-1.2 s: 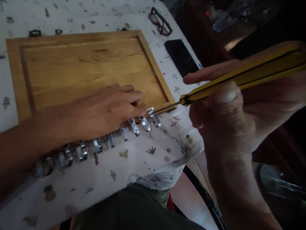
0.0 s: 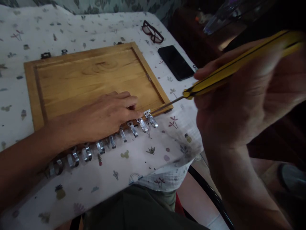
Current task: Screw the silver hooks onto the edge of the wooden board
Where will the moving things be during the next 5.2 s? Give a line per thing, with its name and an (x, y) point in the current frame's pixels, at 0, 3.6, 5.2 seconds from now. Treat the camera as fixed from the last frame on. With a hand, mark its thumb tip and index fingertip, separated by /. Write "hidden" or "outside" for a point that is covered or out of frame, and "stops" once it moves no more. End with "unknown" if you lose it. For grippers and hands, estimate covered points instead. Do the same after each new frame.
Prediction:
yellow and black screwdriver: (225, 75) (194, 79) hidden

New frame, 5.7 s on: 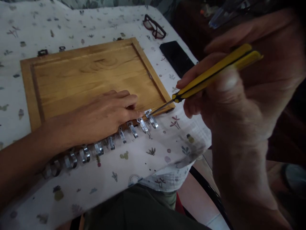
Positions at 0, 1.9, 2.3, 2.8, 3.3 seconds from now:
yellow and black screwdriver: (208, 78) hidden (181, 126) (176, 128) (175, 127)
left hand: (137, 115)/(139, 121) (132, 113)/(137, 123) (130, 113)/(134, 124) (133, 114)/(137, 123) (134, 115)/(138, 123)

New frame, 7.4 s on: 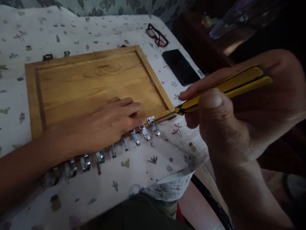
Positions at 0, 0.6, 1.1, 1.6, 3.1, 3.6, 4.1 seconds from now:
yellow and black screwdriver: hidden (208, 101) (237, 104) (179, 135) (180, 127) (173, 128) (172, 125)
left hand: (136, 119)/(144, 127) (137, 123)/(144, 128) (139, 124)/(139, 131) unknown

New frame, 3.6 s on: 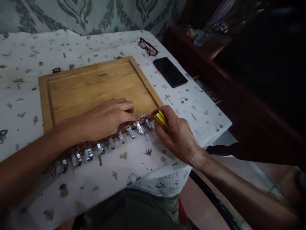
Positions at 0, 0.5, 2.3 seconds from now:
yellow and black screwdriver: (163, 123) (162, 120) (187, 98)
left hand: (128, 117)/(135, 127) (129, 116)/(135, 124) (121, 118)/(134, 126)
right hand: (155, 121)/(153, 116) (156, 121)/(154, 116) (172, 93)/(168, 98)

